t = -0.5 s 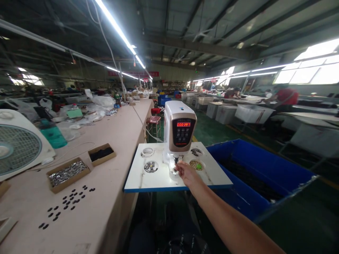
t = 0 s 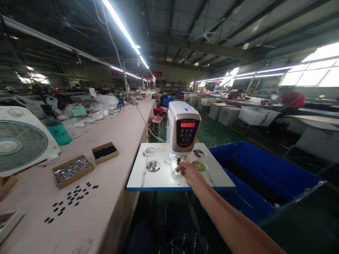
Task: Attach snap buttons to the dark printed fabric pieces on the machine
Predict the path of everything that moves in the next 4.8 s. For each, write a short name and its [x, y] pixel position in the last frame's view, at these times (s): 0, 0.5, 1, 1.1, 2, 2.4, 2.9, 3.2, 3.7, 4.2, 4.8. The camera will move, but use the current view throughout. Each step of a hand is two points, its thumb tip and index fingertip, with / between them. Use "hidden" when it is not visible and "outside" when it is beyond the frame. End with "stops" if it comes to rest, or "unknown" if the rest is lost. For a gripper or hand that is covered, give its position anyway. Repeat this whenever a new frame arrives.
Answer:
dark printed fabric piece: hidden [163, 231] outside outside [183, 226] [183, 208] [181, 193] [180, 188] stops
right hand: [180, 160]/[180, 160] [181, 167]/[180, 168] [171, 230]/[169, 229] [177, 239]/[173, 230] [187, 204]/[183, 205] [182, 186]/[183, 190] [180, 170]/[181, 174] [179, 167]/[181, 170] stops

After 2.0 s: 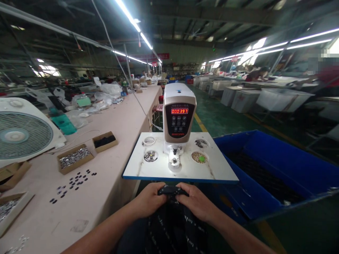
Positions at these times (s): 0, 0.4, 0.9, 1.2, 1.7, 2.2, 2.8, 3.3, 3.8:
dark printed fabric piece: [171, 219] [175, 200] [175, 185] [175, 179] stops
left hand: [168, 197]/[165, 199] [174, 179]/[173, 182] [174, 164]/[175, 166] [174, 160]/[174, 162] [174, 160]/[174, 161] [174, 160]/[174, 161] [174, 159]/[171, 164] [171, 158]/[169, 161] [170, 158]/[169, 161]
right hand: [178, 197]/[174, 197] [176, 178]/[178, 181] [176, 161]/[178, 165] [176, 158]/[178, 161] [176, 157]/[178, 160] [176, 157]/[178, 159] [177, 155]/[180, 160] [179, 156]/[180, 157] [179, 156]/[180, 157]

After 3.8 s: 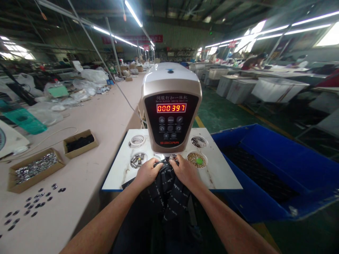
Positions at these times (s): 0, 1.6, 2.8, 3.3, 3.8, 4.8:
dark printed fabric piece: [167, 189] [185, 191] hidden hidden hidden hidden
left hand: [162, 164]/[160, 166] [133, 198]/[130, 181] unknown
right hand: [172, 160]/[174, 161] [207, 164]/[205, 167] [258, 229]/[253, 218] unknown

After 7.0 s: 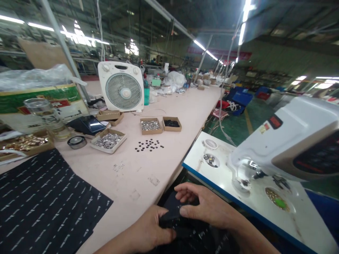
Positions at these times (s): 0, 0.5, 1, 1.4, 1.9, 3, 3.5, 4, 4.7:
dark printed fabric piece: [185, 226] [186, 246] outside outside outside outside outside outside outside
small black round disc: hidden [153, 149] [165, 184] [183, 238] outside hidden hidden hidden hidden
right hand: [181, 210]/[174, 192] [154, 151]/[152, 152] [155, 154]/[154, 156] [183, 241]/[185, 236] outside outside outside outside outside

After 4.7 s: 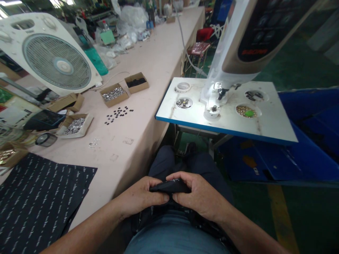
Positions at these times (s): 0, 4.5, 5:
right hand: [176, 198]/[165, 183] [231, 92]/[227, 94] [229, 93]/[224, 96]

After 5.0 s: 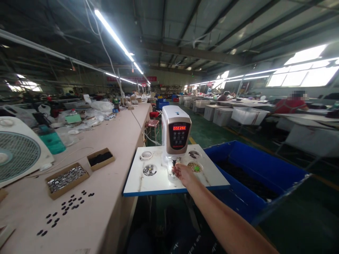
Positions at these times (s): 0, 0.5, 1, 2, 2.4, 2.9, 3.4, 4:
dark printed fabric piece: hidden [165, 236] [179, 245] [176, 192] [174, 184] [174, 184] [174, 185] [176, 188]
right hand: [175, 161]/[174, 162] outside/[161, 216] [182, 227]/[183, 223] [176, 177]/[178, 182] [175, 168]/[177, 172] [174, 167]/[176, 170] [174, 167]/[174, 167] [175, 166]/[176, 167]

